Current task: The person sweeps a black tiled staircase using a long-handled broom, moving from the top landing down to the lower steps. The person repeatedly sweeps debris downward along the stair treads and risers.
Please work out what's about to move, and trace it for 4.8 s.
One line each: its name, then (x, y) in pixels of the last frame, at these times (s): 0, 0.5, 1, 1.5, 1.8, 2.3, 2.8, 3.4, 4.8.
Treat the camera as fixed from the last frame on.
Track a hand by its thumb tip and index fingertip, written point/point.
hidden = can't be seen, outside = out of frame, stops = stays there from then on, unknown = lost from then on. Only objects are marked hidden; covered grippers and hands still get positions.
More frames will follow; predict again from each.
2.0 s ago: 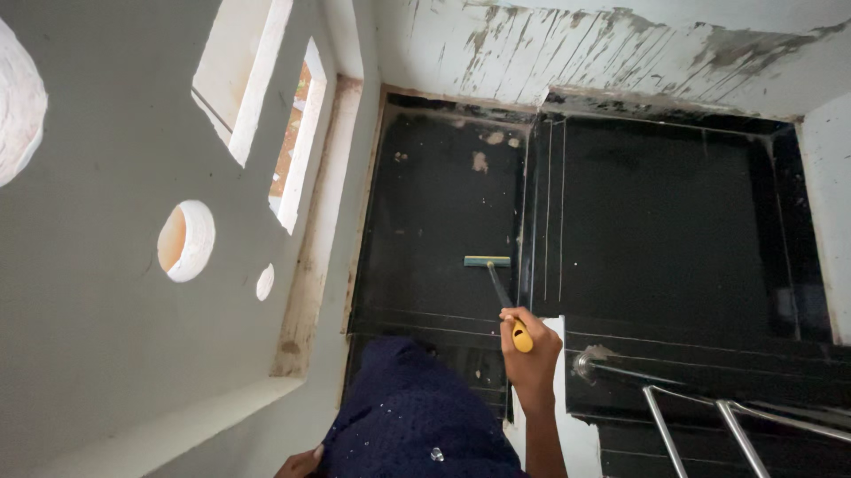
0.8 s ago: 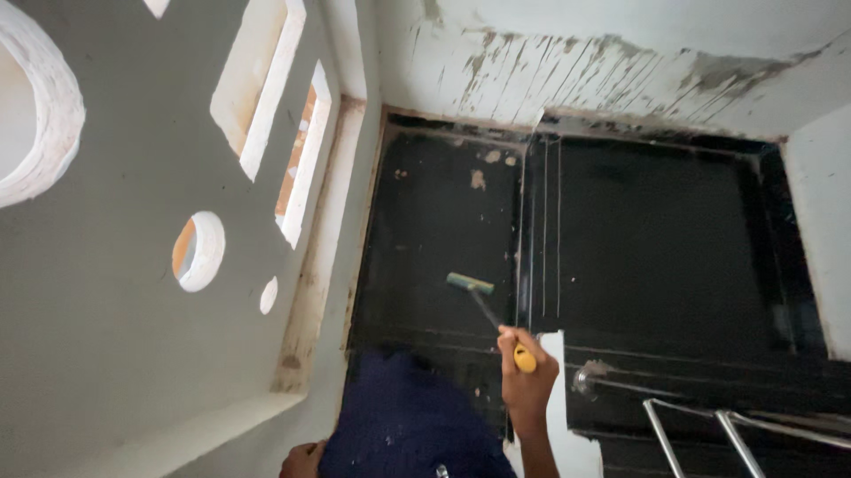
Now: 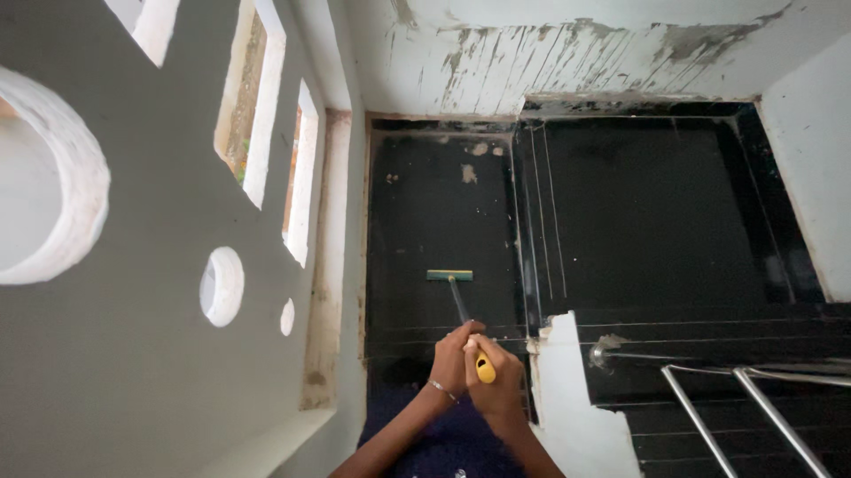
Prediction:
long-handled broom with green head and yellow grip: (463, 309) (447, 322) (452, 303) (454, 287) (445, 308) (446, 320) (441, 309) (432, 312) (410, 310)
left hand: (483, 342)/(479, 324) (460, 339)/(460, 336) (458, 326)/(460, 319) (473, 335)/(472, 308) (474, 351)/(468, 344) (469, 360)/(466, 354) (466, 357)/(462, 342) (460, 347)/(458, 340) (447, 346)/(443, 340)
right hand: (473, 343)/(474, 337) (445, 349)/(449, 354) (441, 339)/(445, 340) (464, 314)/(478, 288) (453, 347)/(450, 328) (456, 354)/(451, 348) (446, 350)/(445, 337) (449, 340)/(444, 331) (432, 335)/(427, 327)

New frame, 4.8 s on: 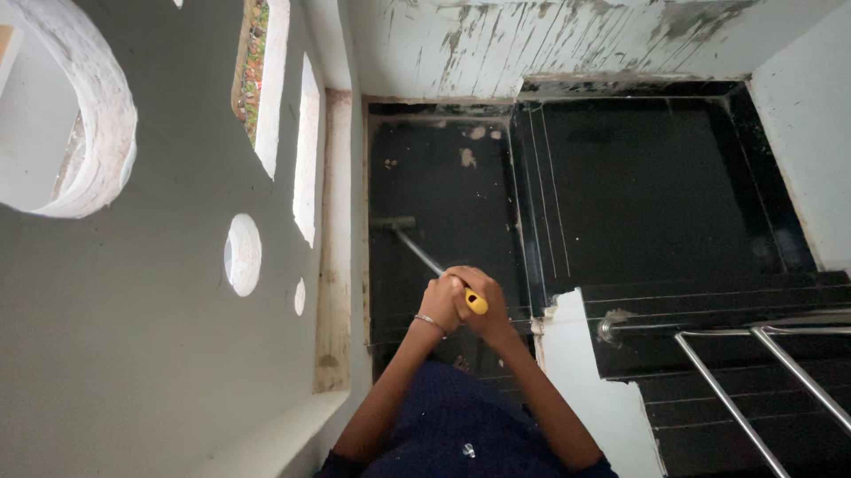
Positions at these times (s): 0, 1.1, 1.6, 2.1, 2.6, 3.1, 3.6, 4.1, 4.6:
long-handled broom with green head and yellow grip: (429, 262) (464, 269) (477, 279) (489, 278) (514, 264) (529, 252) (534, 266) (521, 278) (503, 281)
left hand: (464, 300)/(460, 295) (477, 310)/(474, 304) (478, 315)/(476, 305) (492, 322)/(492, 311) (515, 317)/(513, 286) (539, 322)/(547, 292) (544, 315)/(554, 286) (546, 331)/(541, 314) (535, 325)/(530, 309)
right hand: (456, 280)/(449, 274) (467, 295)/(467, 285) (471, 296)/(471, 291) (495, 305)/(495, 298) (497, 313)/(505, 295) (519, 296)/(526, 284) (520, 295)/(529, 295) (508, 326)/(514, 315) (501, 333)/(509, 322)

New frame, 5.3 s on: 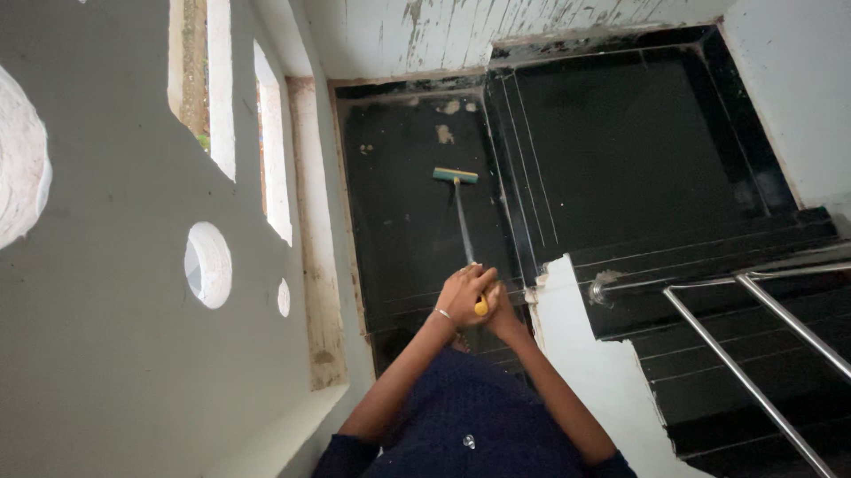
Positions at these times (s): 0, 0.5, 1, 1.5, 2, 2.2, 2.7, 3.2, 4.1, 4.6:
long-handled broom with green head and yellow grip: (467, 238) (461, 237) (463, 244) (458, 246) (453, 263) (452, 243) (489, 256) (482, 277) (481, 299) (481, 282)
left hand: (498, 290)/(495, 273) (498, 289)/(493, 270) (497, 289)/(492, 274) (502, 285)/(491, 275) (509, 288)/(496, 277) (497, 292)/(489, 271) (496, 290)/(492, 276) (505, 293)/(501, 275) (507, 313)/(502, 292) (511, 305)/(500, 290)
right hand: (470, 296)/(476, 280) (470, 296)/(473, 280) (470, 293)/(472, 281) (479, 292)/(485, 287) (486, 305)/(489, 287) (465, 299)/(468, 289) (468, 292)/(478, 287) (472, 291)/(479, 291) (458, 314)/(470, 305) (469, 308)/(479, 304)

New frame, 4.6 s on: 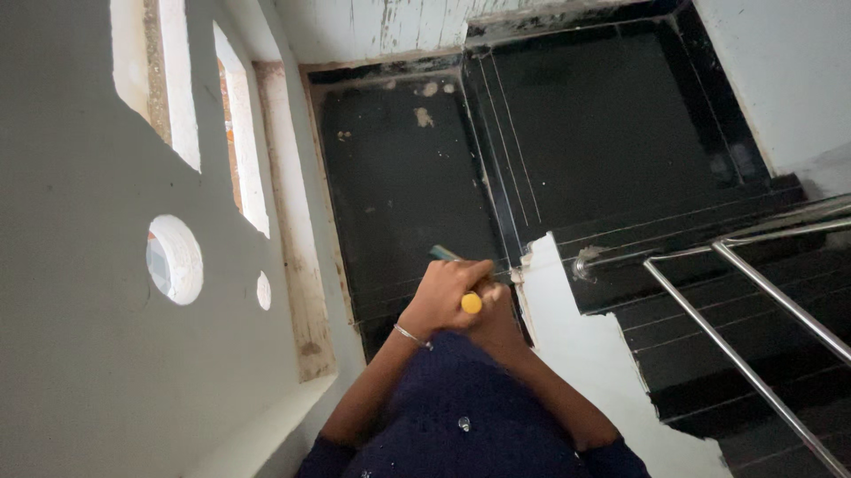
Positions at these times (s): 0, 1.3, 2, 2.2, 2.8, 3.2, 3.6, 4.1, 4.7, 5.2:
long-handled broom with green head and yellow grip: (463, 275) (454, 255) (439, 227) (448, 243) (444, 251) (422, 229) (411, 251) (426, 279) (449, 321) (536, 401)
left hand: (492, 297)/(482, 281) (504, 299)/(502, 282) (489, 283)/(483, 268) (497, 291)/(490, 268) (497, 286)/(487, 277) (485, 273)/(475, 268) (503, 278)/(481, 260) (498, 325)/(479, 277) (444, 306)/(432, 308) (514, 383)/(503, 382)
right hand: (453, 301)/(463, 296) (501, 272)/(477, 263) (469, 288)/(450, 270) (469, 285)/(460, 267) (480, 283)/(467, 273) (456, 279)/(454, 258) (469, 279)/(466, 255) (449, 307)/(448, 302) (495, 383)/(499, 383) (633, 465)/(625, 477)

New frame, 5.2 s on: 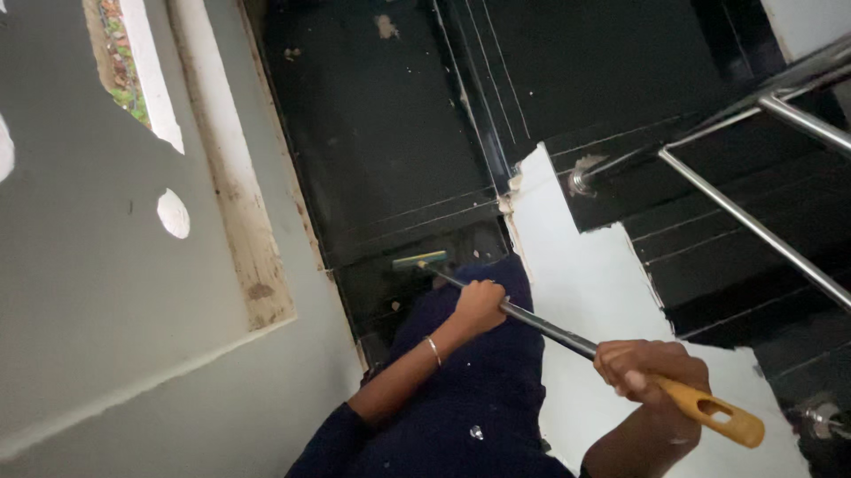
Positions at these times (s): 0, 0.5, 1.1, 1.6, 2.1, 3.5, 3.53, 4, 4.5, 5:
long-handled broom with green head and yellow grip: (529, 319) (513, 294) (610, 375) (630, 344) (598, 323) (576, 451) (573, 450) outside outside (593, 461)
left hand: (508, 303)/(495, 304) (501, 278)/(496, 263) (570, 355)/(569, 345) (459, 405)/(441, 403) (489, 422)/(469, 434) (574, 420)/(560, 389) (570, 416)/(558, 393) (576, 452)/(578, 448) (571, 426)/(575, 422) (574, 405)/(577, 401)
right hand: (648, 380)/(638, 395) (604, 397)/(593, 394) outside (694, 383)/(692, 401) (653, 346)/(654, 352) outside outside outside outside outside

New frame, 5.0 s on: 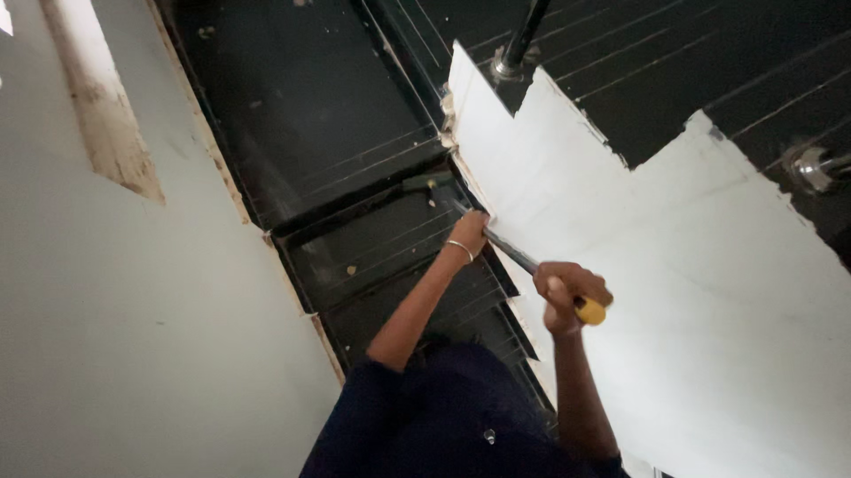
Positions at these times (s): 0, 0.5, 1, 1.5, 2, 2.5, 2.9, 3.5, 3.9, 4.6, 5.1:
long-handled broom with green head and yellow grip: (496, 240) (519, 278) (514, 327) (471, 308) (453, 301) (416, 311) (420, 314) (392, 312) (356, 318) (369, 348) (335, 337)
left hand: (486, 230)/(488, 225) (501, 272)/(503, 262) (517, 325)/(513, 321) (485, 303)/(476, 306) (463, 288)/(454, 296) (434, 295)/(426, 301) (439, 306)/(436, 308) (409, 300)/(403, 306) (378, 305)/(375, 308) (386, 324)/(377, 330) (359, 314)/(353, 316)
right hand: (557, 286)/(556, 301) (677, 376)/(679, 390) (616, 387)/(617, 400) (543, 381)/(539, 387) (541, 358)/(540, 374) (458, 390)/(475, 404) (493, 383)/(500, 386) (481, 365)/(478, 374) (415, 367)/(418, 372) (410, 383)/(416, 401) (365, 379)/(374, 395)

